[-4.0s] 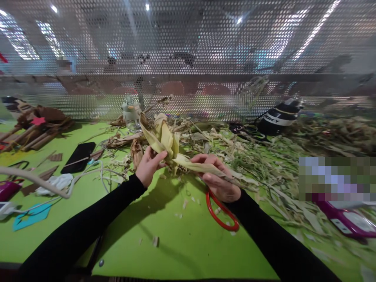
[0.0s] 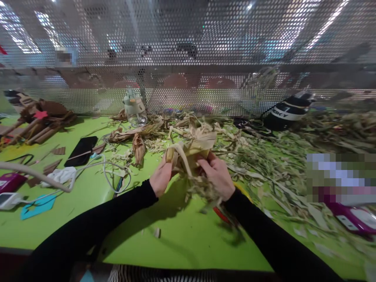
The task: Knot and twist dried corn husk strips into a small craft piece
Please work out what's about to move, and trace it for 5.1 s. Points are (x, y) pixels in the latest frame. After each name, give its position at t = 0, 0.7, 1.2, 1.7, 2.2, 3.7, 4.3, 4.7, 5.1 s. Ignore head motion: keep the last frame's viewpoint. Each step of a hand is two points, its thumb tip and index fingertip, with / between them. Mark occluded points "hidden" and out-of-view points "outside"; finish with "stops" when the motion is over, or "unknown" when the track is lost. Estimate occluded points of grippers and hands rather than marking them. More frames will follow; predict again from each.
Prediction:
yellow-green corn husk bundle: (189, 157) (182, 153) (177, 153) (171, 148) (177, 145) (158, 134) stops
single pale corn husk leaf: hidden hidden (190, 156) (185, 170) (164, 193) (188, 153) (190, 156) (197, 154) (191, 156)
left hand: (177, 160)/(179, 158) (175, 155)/(174, 153) (181, 154)/(181, 152) (179, 156)/(180, 157) (179, 151)/(178, 154) (191, 153)/(183, 149) (188, 148)/(185, 148) (182, 148)/(181, 143) (191, 158)/(189, 157)
right hand: (195, 156)/(192, 155) (196, 155)/(194, 156) (192, 161)/(202, 167) (186, 178)/(192, 180) (168, 203)/(167, 206) (188, 161)/(187, 162) (193, 160)/(189, 160) (198, 157)/(192, 162) (194, 159)/(192, 166)

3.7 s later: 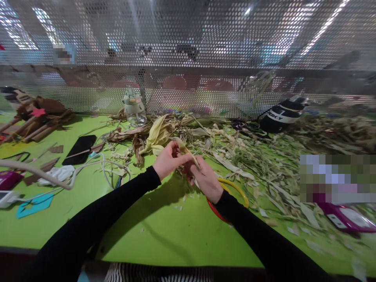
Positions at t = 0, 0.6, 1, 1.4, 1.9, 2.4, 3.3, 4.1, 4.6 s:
single pale corn husk leaf: (187, 153) (189, 155) (196, 153) (190, 156) (186, 163) (186, 164) (181, 162) (179, 147) (169, 149)
scissors with red and yellow handles: (223, 193) (223, 193) (223, 193) (223, 193) (223, 193) (223, 193) (223, 193) (223, 193) (216, 191)
left hand: (190, 153)/(183, 148) (187, 148)/(184, 148) (182, 147)/(180, 143) (190, 157)/(188, 157) (178, 139)/(178, 146) (172, 139)/(173, 139) (167, 131)/(170, 140) (187, 154)/(185, 157) (185, 156)/(184, 155)
right hand: (187, 160)/(186, 162) (192, 160)/(188, 159) (196, 157)/(191, 161) (193, 158)/(191, 166) (186, 163)/(181, 166) (189, 163)/(185, 169) (186, 165)/(185, 175) (193, 159)/(190, 168) (201, 172)/(208, 177)

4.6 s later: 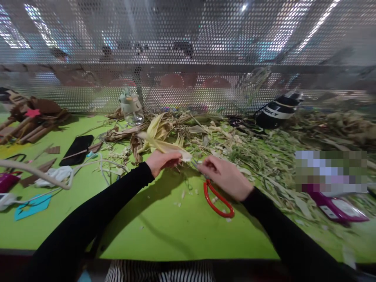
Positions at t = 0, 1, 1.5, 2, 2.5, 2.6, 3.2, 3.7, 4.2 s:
single pale corn husk leaf: (166, 146) (161, 142) (162, 146) (164, 150) (164, 149) (164, 150) (168, 152) (182, 149) (185, 154)
scissors with red and yellow handles: (213, 186) (198, 191) (190, 180) (193, 181) (194, 181) (194, 179) (214, 184) (236, 193) (237, 191)
left hand: (183, 153)/(182, 153) (175, 140)/(174, 142) (179, 143)/(178, 144) (182, 147)/(181, 148) (182, 147)/(179, 147) (182, 147)/(180, 148) (187, 158)/(186, 156) (194, 167)/(192, 167) (188, 163)/(186, 167)
right hand: (199, 169)/(205, 174) (192, 188)/(192, 192) (186, 175)/(185, 183) (187, 176)/(188, 184) (187, 176)/(188, 183) (188, 177)/(187, 183) (203, 185)/(211, 191) (232, 191)/(237, 182) (183, 156)/(185, 158)

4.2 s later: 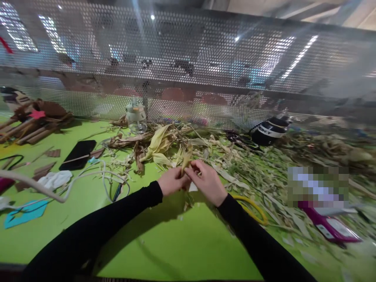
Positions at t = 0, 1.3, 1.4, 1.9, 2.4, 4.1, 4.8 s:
single pale corn husk leaf: (188, 166) (192, 191) (192, 190) (194, 177) (191, 171) (181, 164) (189, 179)
left hand: (191, 175)/(189, 178) (183, 157)/(184, 164) (182, 157)/(182, 161) (190, 177)/(188, 177) (186, 170)/(186, 171) (177, 164)/(180, 166) (183, 160)/(188, 178)
right hand: (187, 168)/(189, 170) (185, 175)/(188, 177) (186, 173)/(187, 176) (190, 170)/(191, 170) (194, 167)/(191, 172) (239, 171)/(227, 166) (191, 172)/(193, 178)

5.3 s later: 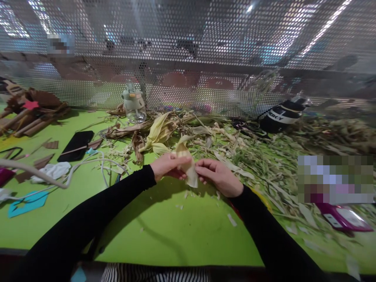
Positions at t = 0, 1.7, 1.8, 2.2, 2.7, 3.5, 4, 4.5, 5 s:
single pale corn husk leaf: (187, 163) (175, 154) (177, 155) (198, 163) (197, 161) (196, 157) (196, 158) (190, 168) (195, 173)
left hand: (193, 155)/(190, 166) (182, 158)/(180, 158) (183, 157)/(181, 158) (192, 164)/(191, 166) (196, 168)/(194, 167) (191, 167)/(185, 169) (192, 166)/(190, 167) (187, 155)/(189, 164) (196, 167)/(197, 176)

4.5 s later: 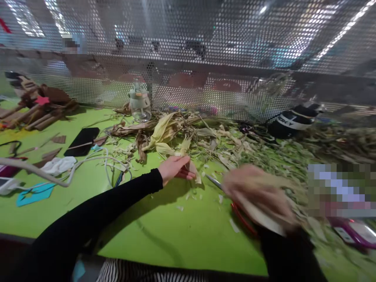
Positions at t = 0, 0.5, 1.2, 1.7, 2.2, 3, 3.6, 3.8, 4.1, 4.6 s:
single pale corn husk leaf: (193, 170) (197, 175) (193, 166) (188, 164) (187, 161) (196, 153) (198, 159) (201, 160) stops
left hand: (191, 156)/(192, 165) (199, 169)/(199, 178) (190, 155)/(195, 167) (181, 145)/(186, 150) (173, 136)/(176, 138) (200, 161)/(193, 162) (197, 162)/(192, 164) (199, 166)/(193, 166) (197, 168)/(193, 168) (195, 173)/(190, 170)
right hand: (206, 171)/(203, 169) (195, 173)/(199, 174) (196, 170)/(197, 176) (192, 174)/(195, 182) (195, 176)/(202, 181) (197, 166)/(201, 174) (199, 167)/(200, 163) (198, 168)/(197, 169) (197, 169)/(196, 169) (196, 169)/(194, 176)

